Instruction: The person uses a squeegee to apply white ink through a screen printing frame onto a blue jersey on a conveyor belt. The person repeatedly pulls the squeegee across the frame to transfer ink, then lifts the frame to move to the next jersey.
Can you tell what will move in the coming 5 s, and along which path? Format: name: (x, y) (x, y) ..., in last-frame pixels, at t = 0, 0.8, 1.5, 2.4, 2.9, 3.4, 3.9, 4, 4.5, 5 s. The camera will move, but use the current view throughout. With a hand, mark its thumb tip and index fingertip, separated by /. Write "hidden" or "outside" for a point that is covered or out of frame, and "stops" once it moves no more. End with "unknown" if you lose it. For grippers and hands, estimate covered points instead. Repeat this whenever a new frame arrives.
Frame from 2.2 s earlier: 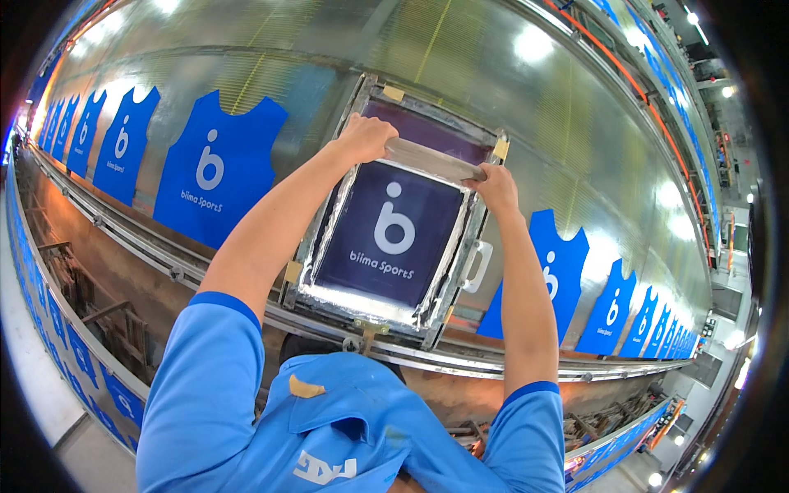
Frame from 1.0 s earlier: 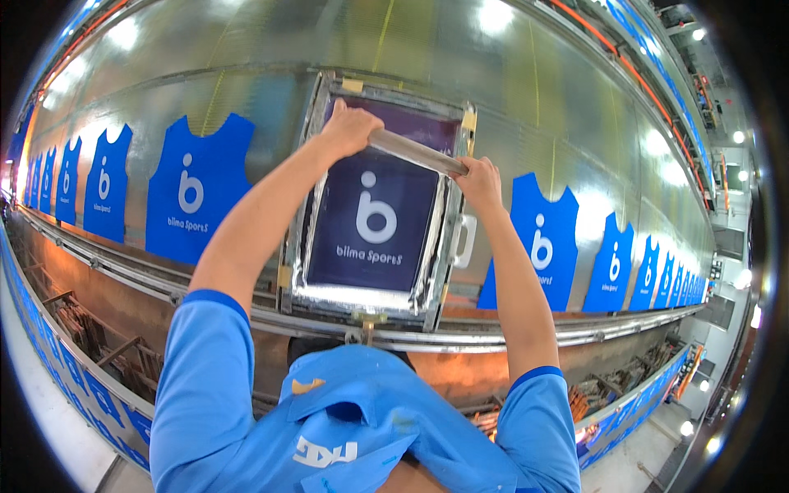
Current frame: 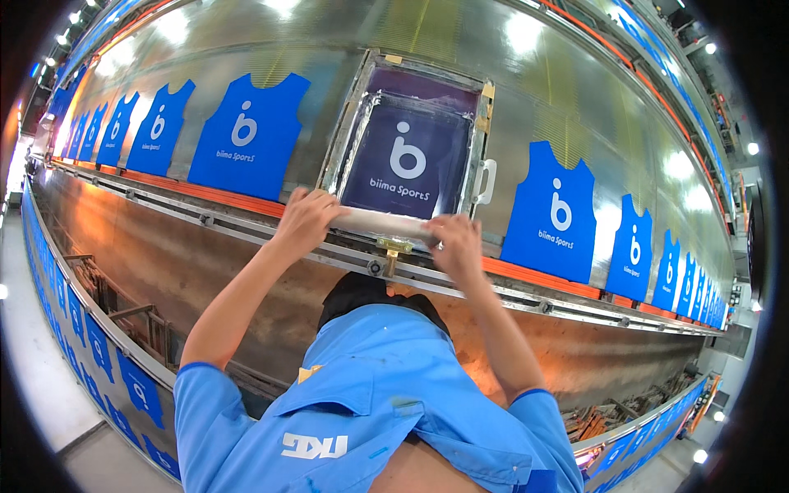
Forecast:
wooden squeegee: (382, 224) (420, 141) (410, 195) (261, 176) (251, 142) (282, 80) (256, 150) (247, 171) (261, 123) (271, 112)
screen printing frame with purple mesh: (409, 148) (409, 148) (415, 154) (269, 124) (266, 123) (260, 121) stops
left hand: (325, 218)/(345, 212) (413, 143)/(394, 129) (380, 199)/(394, 186) (245, 179)/(236, 168) (236, 148)/(227, 139) (258, 90)/(264, 76) (232, 157)/(234, 147) (223, 177)/(225, 168) (236, 130)/(239, 121) (246, 117)/(252, 108)
right hand: (431, 243)/(427, 228) (499, 158)/(505, 152) (497, 152)/(496, 149) (339, 120)/(339, 119) (332, 124)/(334, 121) (303, 88)/(313, 78) (277, 154)/(283, 149) (271, 177)/(272, 169) (285, 127)/(293, 121) (293, 119)/(304, 112)

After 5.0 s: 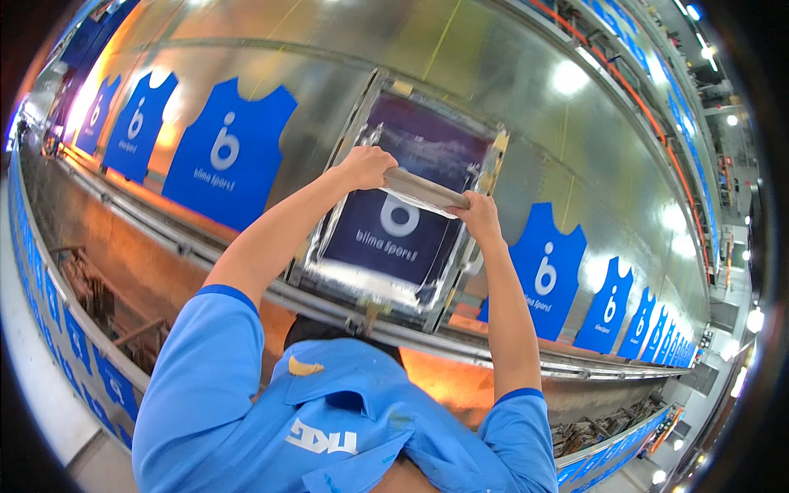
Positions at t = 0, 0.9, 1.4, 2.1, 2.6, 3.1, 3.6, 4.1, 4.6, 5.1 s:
wooden squeegee: (422, 190) (440, 148) (384, 276) (418, 202) (430, 174) (372, 295) (335, 235) (237, 236) (106, 288) (126, 399)
screen printing frame with purple mesh: (404, 197) (404, 197) (404, 197) (404, 197) (404, 197) (405, 202) (409, 201) (391, 215) (81, 196) (98, 298)
left hand: (384, 185)/(391, 172) (399, 147)/(406, 134) (349, 268)/(353, 260) (409, 203)/(395, 181) (396, 169)/(410, 165) (339, 294)/(366, 284) (330, 277)/(330, 251) (207, 239)/(241, 238) (91, 293)/(121, 275) (122, 408)/(123, 373)
right hand: (451, 210)/(463, 205) (465, 169)/(478, 163) (419, 290)/(425, 283) (480, 221)/(483, 215) (491, 219)/(491, 215) (490, 202)/(498, 197) (499, 200)/(505, 190) (533, 204)/(528, 186) (191, 383)/(186, 272) (90, 276)/(87, 266)

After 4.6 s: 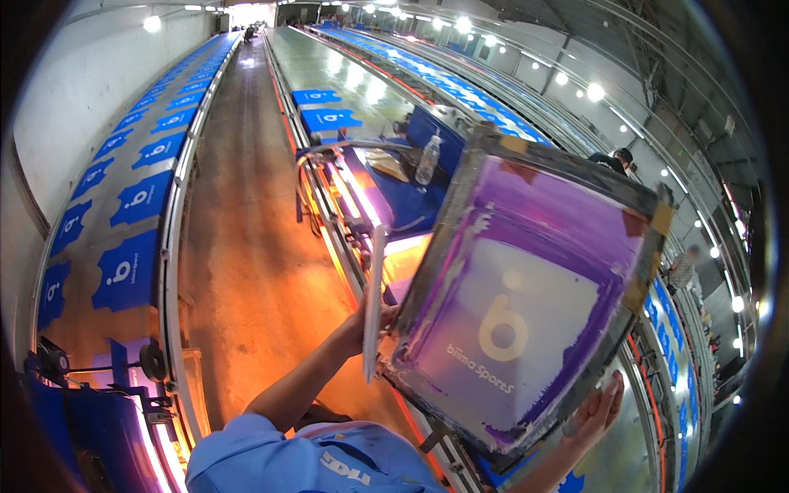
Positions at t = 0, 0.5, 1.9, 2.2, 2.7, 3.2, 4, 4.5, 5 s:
wooden squeegee: (374, 302) (189, 334) (210, 211) (217, 191) (238, 177) (237, 175) (242, 166) stops
screen printing frame with purple mesh: (524, 296) (281, 265) (282, 185) (289, 176) (302, 173) (309, 172) (313, 169) (312, 173) (316, 176)
left hand: (360, 287)/(396, 314) (176, 331)/(214, 321) (201, 209)/(221, 220) (208, 189)/(221, 204) (232, 170)/(237, 188) (233, 172)/(237, 182) (237, 164)/(243, 178) (241, 168)/(243, 179) (246, 169)/(254, 177)
right hand: (614, 386)/(614, 373) (375, 280)/(374, 270) (322, 191)/(319, 194) (321, 179)/(319, 184) (319, 184)/(317, 188) (314, 177)/(314, 183) (313, 176)/(315, 178) stops

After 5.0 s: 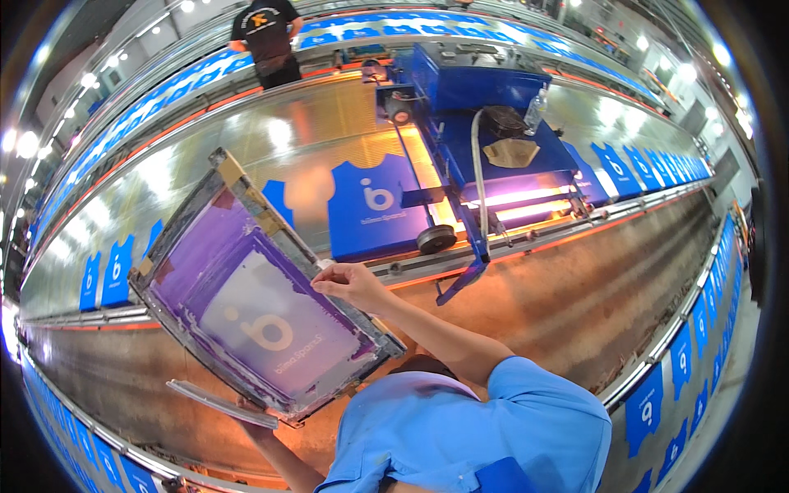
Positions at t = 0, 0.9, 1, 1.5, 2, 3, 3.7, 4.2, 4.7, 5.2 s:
wooden squeegee: (222, 404) (221, 404) (219, 402) (205, 316) (239, 301) (274, 217) (271, 287) (296, 302) (311, 301) (300, 310)
screen printing frame with purple mesh: (264, 296) (269, 297) (269, 295) (275, 257) (301, 254) (299, 262) (299, 264) (298, 265) (298, 261) (301, 268)
left hand: (230, 403)/(243, 392) (222, 406)/(238, 386) (219, 407)/(236, 387) (195, 326)/(226, 307) (226, 307)/(249, 296) (257, 233)/(259, 223) (276, 321)/(270, 309) (279, 314)/(273, 307) (311, 309)/(291, 304) (302, 315)/(278, 313)
right hand: (318, 286)/(315, 285) (339, 284)/(333, 284) (343, 284)/(337, 281) (349, 219)/(354, 204) (369, 222)/(371, 218) (351, 235)/(356, 230) (351, 223)/(351, 223) stops

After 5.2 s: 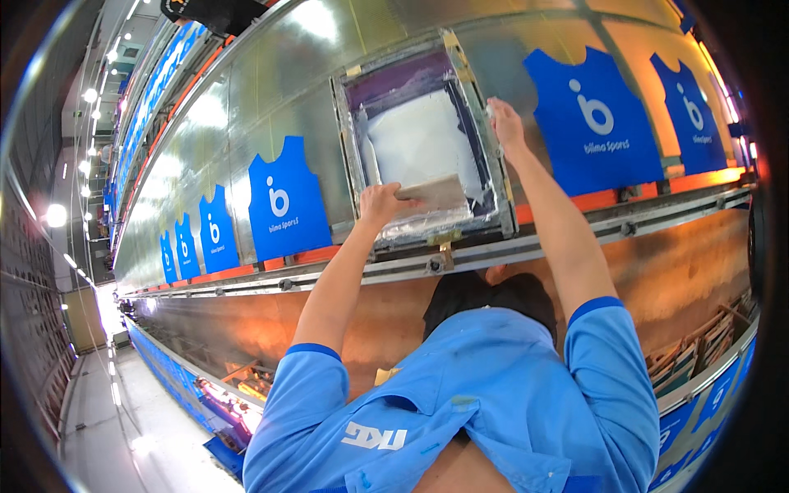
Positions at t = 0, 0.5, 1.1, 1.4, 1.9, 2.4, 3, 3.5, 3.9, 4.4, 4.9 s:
wooden squeegee: (419, 198) (411, 161) (408, 88) (417, 108) (440, 208) (415, 120) (432, 175) (414, 103) (421, 107) (446, 210) (449, 187)
left hand: (421, 205)/(392, 201) (392, 167)/(381, 156) (386, 108)/(381, 98) (391, 125)/(386, 117) (405, 225)/(409, 212) (392, 141)/(387, 131) (403, 192)/(400, 183) (389, 123)/(384, 117) (395, 124)/(389, 119) (414, 219)/(412, 210) (438, 201)/(417, 193)
right hand: (491, 100)/(485, 103) (493, 105)/(489, 99) (441, 88)/(443, 75) (448, 107)/(454, 96) (479, 201)/(473, 192) (453, 116)/(456, 103) (467, 167)/(469, 158) (445, 99)/(453, 90) (449, 104)/(457, 93) (478, 200)/(480, 187) (464, 190)/(478, 174)

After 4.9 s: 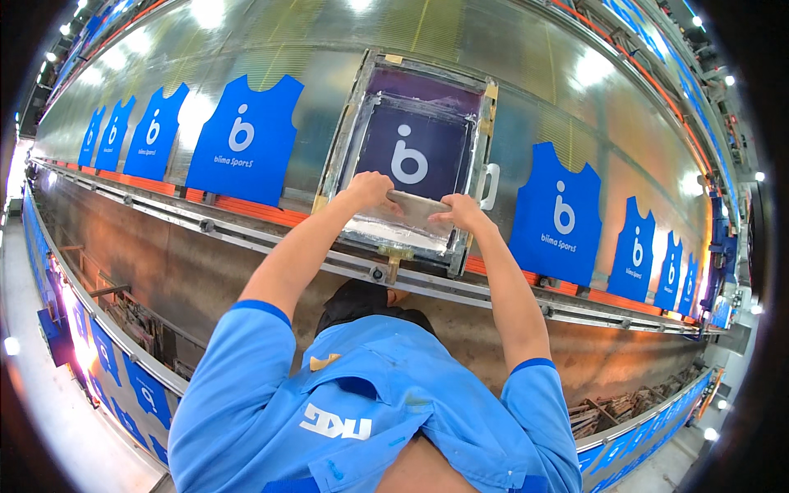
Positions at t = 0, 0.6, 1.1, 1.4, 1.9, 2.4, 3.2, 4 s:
wooden squeegee: (414, 210) (433, 116) (405, 235) (394, 225) (362, 213) (396, 91) (360, 210) (397, 94)
screen printing frame with purple mesh: (412, 154) (412, 154) (410, 154) (390, 152) (371, 143) stops
left hand: (399, 217)/(380, 198) (416, 117)/(414, 103) (376, 234)/(389, 224) (363, 230)/(361, 218) (325, 215)/(326, 207) (362, 100)/(360, 88) (323, 212)/(331, 200) (364, 98)/(364, 84)
right hand: (428, 220)/(444, 211) (491, 172)/(489, 170) (502, 154)/(500, 152) (490, 146)/(488, 145) (455, 149)/(452, 147) (446, 124)/(455, 108) (396, 220)/(399, 209) (427, 110)/(439, 102)

